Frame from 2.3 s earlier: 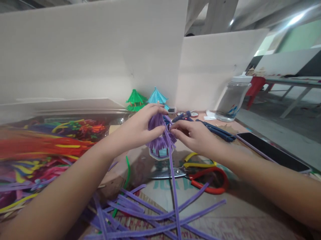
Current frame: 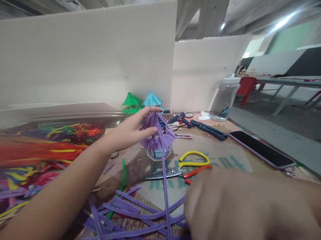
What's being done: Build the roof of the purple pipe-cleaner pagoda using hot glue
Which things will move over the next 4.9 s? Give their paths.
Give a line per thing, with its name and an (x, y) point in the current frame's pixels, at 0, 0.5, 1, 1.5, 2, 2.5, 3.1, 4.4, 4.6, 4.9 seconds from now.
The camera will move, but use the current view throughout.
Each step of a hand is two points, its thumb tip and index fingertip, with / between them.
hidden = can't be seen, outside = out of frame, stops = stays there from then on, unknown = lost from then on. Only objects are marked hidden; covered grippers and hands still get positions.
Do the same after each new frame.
purple pipe-cleaner pagoda: (158, 137) (157, 137) (156, 137) (157, 138) (158, 138) (158, 138) (150, 139) (148, 142) (146, 143) (153, 139)
long purple pipe cleaner: (165, 181) (166, 182) (165, 183) (166, 183) (165, 183) (167, 183) (169, 181) (173, 180) (172, 179) (184, 174)
small pink utility knife: (184, 137) (184, 137) (184, 137) (184, 137) (184, 137) (184, 137) (184, 137) (178, 133) (177, 130) (178, 111)
left hand: (158, 130)/(162, 113) (158, 128)/(161, 111) (158, 132)/(163, 123) (160, 131)/(165, 127) (160, 133)/(164, 129) (161, 132)/(166, 121) (153, 114)/(155, 113) (151, 114)/(151, 120) (152, 114)/(149, 122) (151, 110)/(149, 118)

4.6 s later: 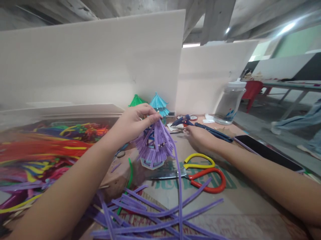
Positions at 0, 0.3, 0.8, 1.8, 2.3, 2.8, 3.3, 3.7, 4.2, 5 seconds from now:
purple pipe-cleaner pagoda: (155, 143) (162, 139) (165, 141) (165, 141) (165, 141) (165, 141) (168, 143) stops
long purple pipe cleaner: (180, 179) (192, 174) (200, 175) (200, 175) (200, 175) (201, 175) (205, 176) (201, 175) stops
small pink utility knife: (183, 131) (186, 113) (180, 129) (180, 128) (179, 129) (179, 129) (181, 122) (182, 124) (178, 129) (178, 129)
left hand: (161, 116)/(158, 123) (161, 112)/(158, 119) (165, 116)/(161, 120) (165, 116)/(160, 121) (166, 117)/(162, 122) (167, 118)/(162, 122) (164, 115)/(164, 121) (163, 115)/(163, 120) (167, 117)/(164, 124) (168, 119)/(165, 126)
right hand: (187, 130)/(185, 131) (190, 117)/(185, 113) (181, 135)/(182, 130) (182, 134)/(180, 130) (181, 134)/(179, 129) (181, 134)/(180, 131) (185, 131)/(182, 124) (185, 132)/(182, 124) (182, 137)/(179, 131) (182, 134)/(182, 131)

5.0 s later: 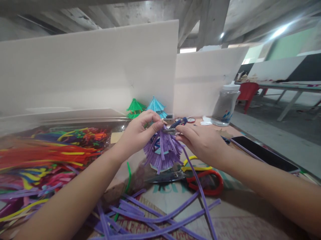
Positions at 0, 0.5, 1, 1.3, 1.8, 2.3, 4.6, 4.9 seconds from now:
purple pipe-cleaner pagoda: (163, 148) (162, 146) (162, 146) (157, 143) (154, 144) (153, 142) stops
long purple pipe cleaner: (197, 179) (196, 179) (194, 178) (177, 182) (160, 179) (149, 176) (155, 182) (154, 182)
long purple pipe cleaner: (166, 219) (166, 219) (166, 219) (166, 219) (166, 219) (166, 219) hidden (208, 180)
red and yellow scissors: (189, 176) (189, 176) (189, 176) (189, 176) (189, 176) (189, 176) hidden (225, 129)
small pink utility knife: (174, 132) (177, 129) (181, 122) (179, 129) (183, 147) stops
left hand: (164, 123)/(161, 130) (162, 120)/(162, 127) (162, 123)/(160, 125) (153, 116)/(154, 120) (152, 114)/(153, 120) (144, 106)/(144, 112) (153, 114)/(155, 114) (151, 113)/(154, 108)
right hand: (178, 137)/(178, 134) (180, 135)/(179, 129) (182, 125)/(182, 121) (181, 131)/(182, 132) (184, 139)/(189, 142) (192, 131)/(195, 132) unknown

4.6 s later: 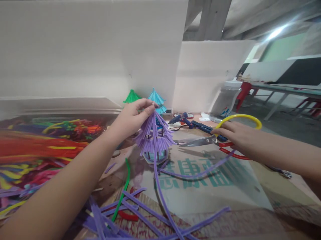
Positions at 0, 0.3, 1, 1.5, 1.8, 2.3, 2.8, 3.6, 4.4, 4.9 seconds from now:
long purple pipe cleaner: (157, 179) (157, 179) (154, 189) (154, 189) (154, 188) (153, 189) (152, 189) (174, 199) stops
long purple pipe cleaner: hidden (210, 176) (224, 185) stops
red and yellow scissors: hidden (229, 125) (211, 149) (199, 144) (200, 143) (196, 145) (192, 147) (193, 151) (206, 151) (216, 151)
left hand: (156, 106)/(157, 107) (155, 105)/(157, 100) (162, 111)/(162, 114) (161, 110)/(160, 113) (163, 110)/(162, 114) (163, 111)/(162, 115) (163, 111)/(162, 115) (161, 110)/(161, 114) (156, 110)/(155, 110) (155, 108)/(153, 111)

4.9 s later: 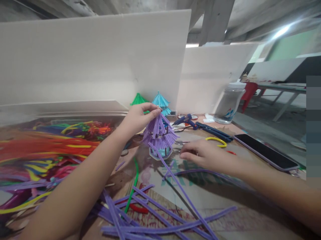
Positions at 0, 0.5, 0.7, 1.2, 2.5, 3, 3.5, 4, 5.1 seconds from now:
long purple pipe cleaner: (182, 189) (189, 171) (203, 154) (198, 155) (218, 181) stops
short purple pipe-cleaner piece: (171, 164) hidden hidden hidden (170, 160) (179, 132) (169, 136) (166, 135) (166, 134)
left hand: (162, 110)/(160, 113) (159, 104)/(158, 101) (169, 109)/(169, 105) (188, 121)/(184, 132) (164, 111)/(163, 113) (167, 109)/(164, 114) (166, 109)/(162, 114) (165, 110)/(160, 116) (166, 111)/(160, 117)
right hand: (178, 155)/(182, 159) (173, 148)/(181, 157) (187, 130)/(196, 144) (183, 144)/(194, 153) (172, 162)/(173, 165) (181, 138)/(184, 140) (172, 146)/(180, 154) (169, 147)/(173, 152) (170, 145)/(177, 152)

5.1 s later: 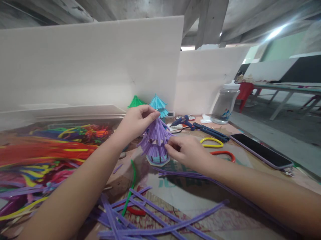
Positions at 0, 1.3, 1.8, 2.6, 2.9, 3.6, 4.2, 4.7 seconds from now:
left hand: (162, 113)/(156, 119) (161, 113)/(157, 119) (162, 117)/(159, 119) (161, 122)/(159, 120) (161, 122)/(161, 121) (163, 123)/(160, 122) (161, 123)/(160, 121) (160, 123)/(160, 121)

